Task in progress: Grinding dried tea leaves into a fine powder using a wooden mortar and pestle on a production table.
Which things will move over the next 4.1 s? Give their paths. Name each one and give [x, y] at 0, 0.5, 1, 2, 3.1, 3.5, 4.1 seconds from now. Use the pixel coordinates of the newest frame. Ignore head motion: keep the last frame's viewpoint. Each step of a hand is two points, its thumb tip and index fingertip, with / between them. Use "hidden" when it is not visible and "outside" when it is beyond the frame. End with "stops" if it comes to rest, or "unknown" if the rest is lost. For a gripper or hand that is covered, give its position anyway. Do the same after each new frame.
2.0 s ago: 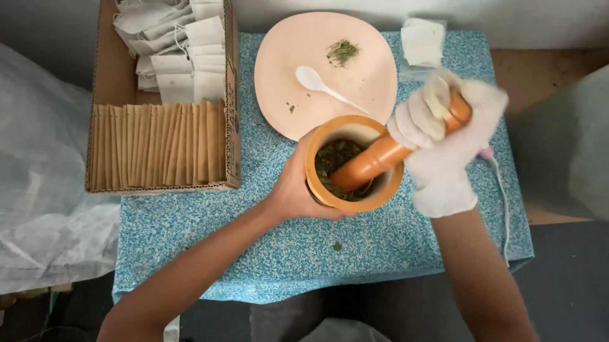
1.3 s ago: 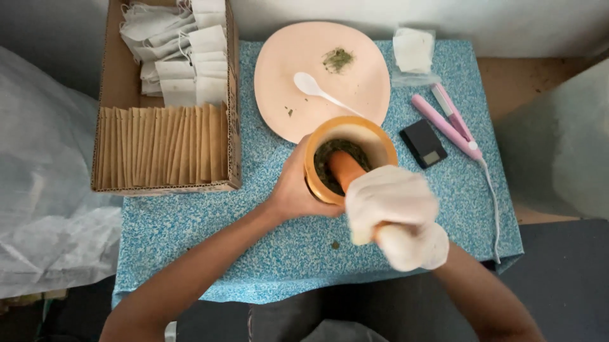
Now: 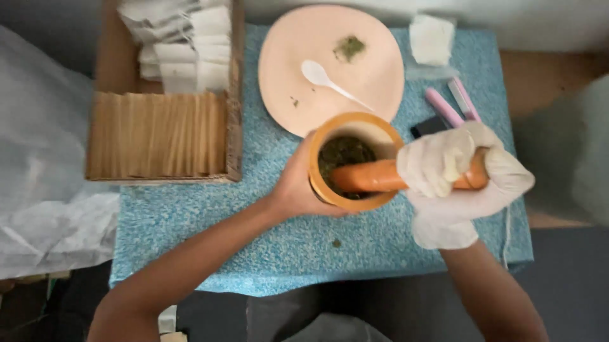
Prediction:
wooden pestle: [407, 174] [369, 197] [365, 127] [392, 163] [373, 147] [360, 150] [357, 159]
wooden mortar: [356, 162] [354, 162] [354, 170] [352, 172] [350, 165] [339, 161] [336, 164]
left hand: [353, 208]/[338, 124] [351, 206]/[335, 128] [340, 215]/[344, 137] [347, 223]/[345, 134] [349, 219]/[338, 125] [337, 208]/[330, 123] [343, 209]/[324, 129]
right hand: [481, 163]/[449, 183] [405, 230]/[370, 243] [359, 67]/[366, 108] [483, 124]/[441, 137] [372, 124]/[371, 156] [374, 136]/[374, 159] [361, 146]/[370, 187]

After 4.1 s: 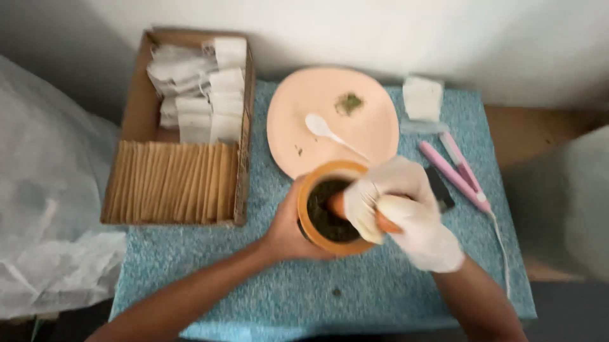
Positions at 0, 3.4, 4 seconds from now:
right hand: [365, 201]/[373, 236] [439, 203]/[461, 212] [418, 199]/[402, 219]

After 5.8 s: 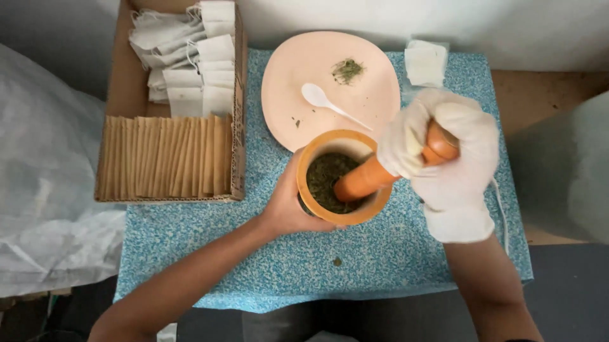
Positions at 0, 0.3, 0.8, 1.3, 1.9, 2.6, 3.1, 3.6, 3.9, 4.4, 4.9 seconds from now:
wooden pestle: [395, 166] [417, 163] [360, 177] [393, 183] [386, 176] [364, 175] [372, 189] [364, 186] [372, 193] [372, 183] [365, 173]
left hand: [340, 220]/[323, 145] [341, 219]/[324, 141] [339, 222]/[325, 142] [342, 219]/[326, 142] [339, 222]/[321, 144] [343, 219]/[332, 141] [345, 218]/[332, 141] [340, 222]/[322, 145] [342, 221]/[334, 142] [342, 218]/[337, 144] [344, 216]/[341, 146]
right hand: [428, 113]/[421, 152] [469, 128]/[449, 145] [363, 156]/[341, 179] [393, 197]/[413, 204] [440, 151]/[404, 199] [406, 166]/[384, 194] [412, 169]/[389, 216] [384, 191]/[377, 221] [380, 190]/[374, 228] [396, 154]/[370, 192] [407, 136]/[376, 178]

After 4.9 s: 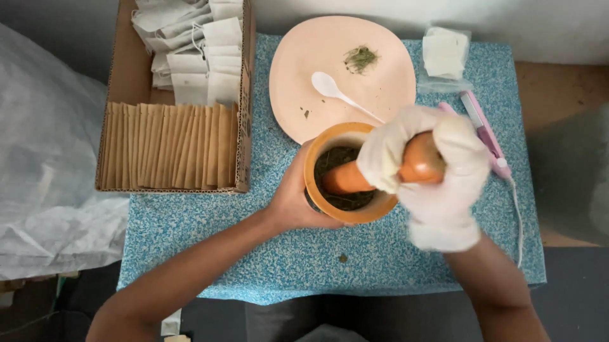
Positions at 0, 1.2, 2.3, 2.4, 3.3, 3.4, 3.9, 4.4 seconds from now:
wooden pestle: [383, 170] [388, 162] [391, 177] [393, 180] [398, 169] [405, 170] [388, 214] [388, 220]
left hand: [355, 214]/[354, 139] [350, 226]/[336, 137] [298, 203]/[331, 129] [301, 204]/[325, 125] [342, 227]/[317, 109] [343, 228]/[317, 111] [337, 221]/[316, 121] [363, 236]/[323, 119]
right hand: [432, 129]/[394, 175] [486, 60]/[430, 130] [381, 152]/[367, 195] [377, 148]/[359, 182] [421, 117]/[394, 163] [442, 119]/[407, 166] [391, 250]/[391, 269] [412, 257]/[377, 263]

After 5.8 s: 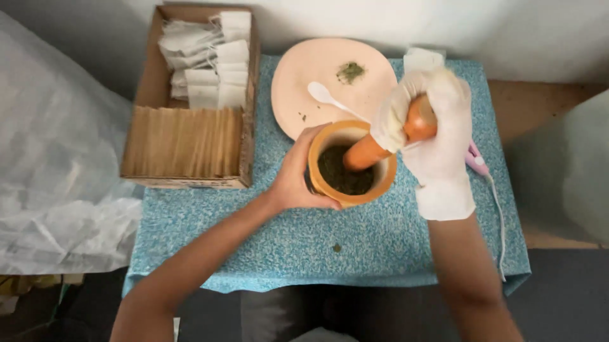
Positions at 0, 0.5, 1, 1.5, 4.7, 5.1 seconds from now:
wooden pestle: [390, 138] [382, 124] [363, 134] [384, 128] [392, 132] [399, 132]
wooden mortar: [350, 163] [353, 162] [351, 164] [352, 163] [368, 157] [367, 157]
left hand: [338, 207]/[326, 119] [337, 203]/[331, 122] [332, 203]/[331, 124] [334, 208]/[327, 123] [354, 199]/[343, 133] [352, 199]/[341, 136]
right hand: [442, 74]/[394, 123] [451, 117]/[398, 139] [387, 117]/[383, 148] [421, 98]/[402, 143] [402, 126]/[399, 140] [434, 113]/[411, 143]

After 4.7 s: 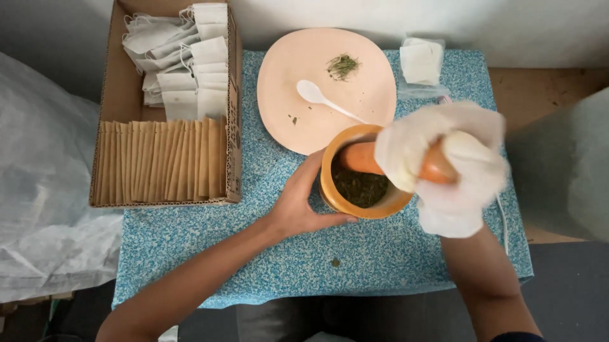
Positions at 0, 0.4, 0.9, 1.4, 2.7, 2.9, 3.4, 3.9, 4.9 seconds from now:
wooden pestle: [397, 161] [405, 161] [393, 168] [388, 147] [396, 164] [384, 160] [387, 163] [417, 155] [391, 159]
wooden mortar: [366, 172] [365, 172] [363, 172] [363, 170] [361, 175] [362, 174] [363, 173] [357, 175] [354, 178]
left hand: [353, 218]/[338, 145] [351, 218]/[336, 148] [350, 219]/[335, 149] [346, 219]/[328, 147] [348, 218]/[328, 143] [348, 220]/[327, 144] [335, 213]/[327, 144] [306, 198]/[313, 143] [333, 218]/[327, 149]
right hand: [408, 155]/[406, 170] [447, 142]/[419, 172] [414, 159]/[404, 180] [413, 136]/[406, 155] [444, 133]/[404, 182] [412, 122]/[392, 168] [413, 132]/[391, 172] [462, 107]/[424, 155] [431, 128]/[393, 172]

